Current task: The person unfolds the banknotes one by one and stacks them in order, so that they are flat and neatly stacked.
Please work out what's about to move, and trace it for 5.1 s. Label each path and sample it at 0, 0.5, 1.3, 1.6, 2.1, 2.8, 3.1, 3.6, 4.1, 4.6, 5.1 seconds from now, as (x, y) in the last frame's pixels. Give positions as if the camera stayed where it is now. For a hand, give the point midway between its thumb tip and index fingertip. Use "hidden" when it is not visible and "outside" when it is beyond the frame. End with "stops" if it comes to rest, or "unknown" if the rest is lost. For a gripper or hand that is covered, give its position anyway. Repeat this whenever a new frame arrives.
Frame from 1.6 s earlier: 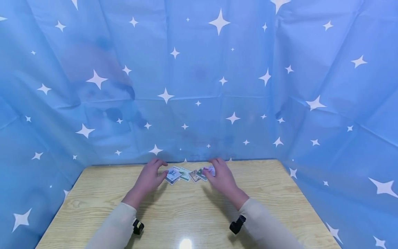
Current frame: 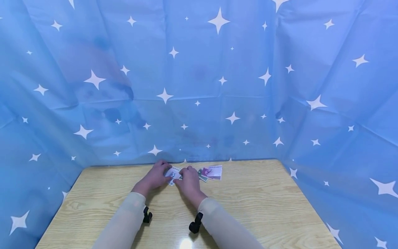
blue 10 banknote: (173, 175) (172, 176) (182, 180) (187, 184) (191, 193) (190, 189) (192, 189) (195, 191) (193, 194) stops
left hand: (176, 172) (175, 171) (180, 174) (185, 178) (191, 184) (193, 182) (193, 182) (195, 190) (197, 186) stops
right hand: (181, 178) (182, 175) (191, 172) (197, 176) (201, 184) (201, 192) (203, 192) (205, 185) (202, 185) stops

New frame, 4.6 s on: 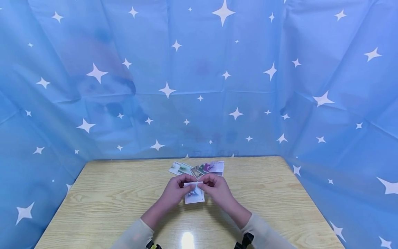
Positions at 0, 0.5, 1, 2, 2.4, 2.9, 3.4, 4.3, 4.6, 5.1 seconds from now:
left hand: (201, 183) (200, 183) (200, 184) (194, 182) (189, 182) (186, 183) (187, 184) (190, 189) stops
right hand: (203, 184) (204, 184) (204, 184) (210, 183) (213, 183) (215, 183) (215, 184) (213, 189) stops

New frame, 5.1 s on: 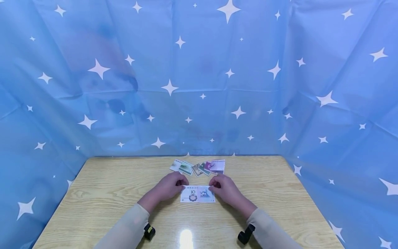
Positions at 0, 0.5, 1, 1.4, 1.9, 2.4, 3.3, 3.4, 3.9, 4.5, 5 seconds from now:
left hand: (191, 187) (190, 186) (190, 186) (191, 185) (200, 173) (215, 162) (221, 164) (221, 164) (220, 163) (222, 163) (217, 168)
right hand: (214, 188) (214, 187) (217, 185) (218, 184) (226, 170) (227, 162) (225, 167) (225, 167) (226, 167) (231, 164) (227, 170)

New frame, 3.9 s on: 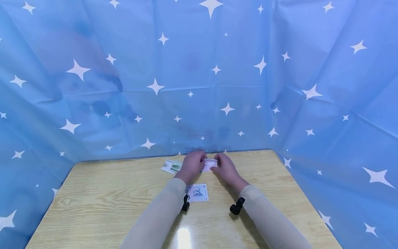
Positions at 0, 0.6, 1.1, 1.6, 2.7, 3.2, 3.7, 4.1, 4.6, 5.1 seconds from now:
light purple 5 banknote: (210, 165) (213, 165) (209, 171) (200, 178) (194, 185) (193, 185) (193, 185) (193, 185) (190, 185) (189, 184)
left hand: (212, 161) (213, 161) (208, 166) (200, 172) (195, 179) (195, 180) (194, 179) (194, 179) (191, 179) (189, 177)
right hand: (218, 165) (222, 161) (218, 168) (211, 174) (204, 179) (204, 178) (204, 178) (206, 177) (208, 178) (210, 177)

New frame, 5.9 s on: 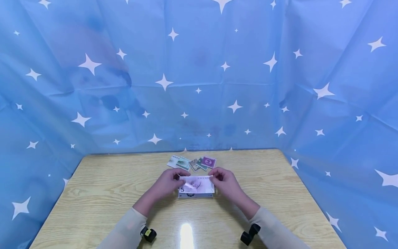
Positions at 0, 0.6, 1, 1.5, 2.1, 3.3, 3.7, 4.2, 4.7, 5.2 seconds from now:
left hand: (192, 179) (191, 182) (191, 183) (191, 184) (190, 185) (189, 181) (186, 172) (182, 162) stops
right hand: (215, 178) (212, 182) (211, 182) (211, 183) (211, 183) (210, 181) (203, 172) (191, 162) (188, 162) (187, 162)

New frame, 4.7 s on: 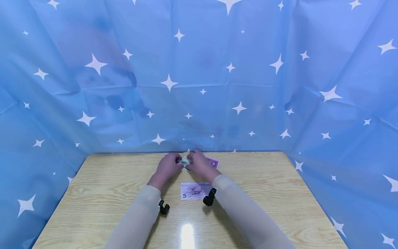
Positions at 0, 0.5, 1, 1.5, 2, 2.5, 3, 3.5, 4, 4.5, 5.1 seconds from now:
light green banknote: (185, 162) (185, 161) (187, 161) (186, 159) (185, 160) (192, 163) (200, 174) (203, 180) (201, 183) stops
left hand: (187, 163) (187, 162) (188, 161) (187, 158) (186, 157) (191, 161) (199, 175) (201, 181) (204, 179) stops
right hand: (191, 163) (191, 163) (191, 162) (193, 159) (194, 157) (200, 159) (206, 168) (211, 174) (210, 178) stops

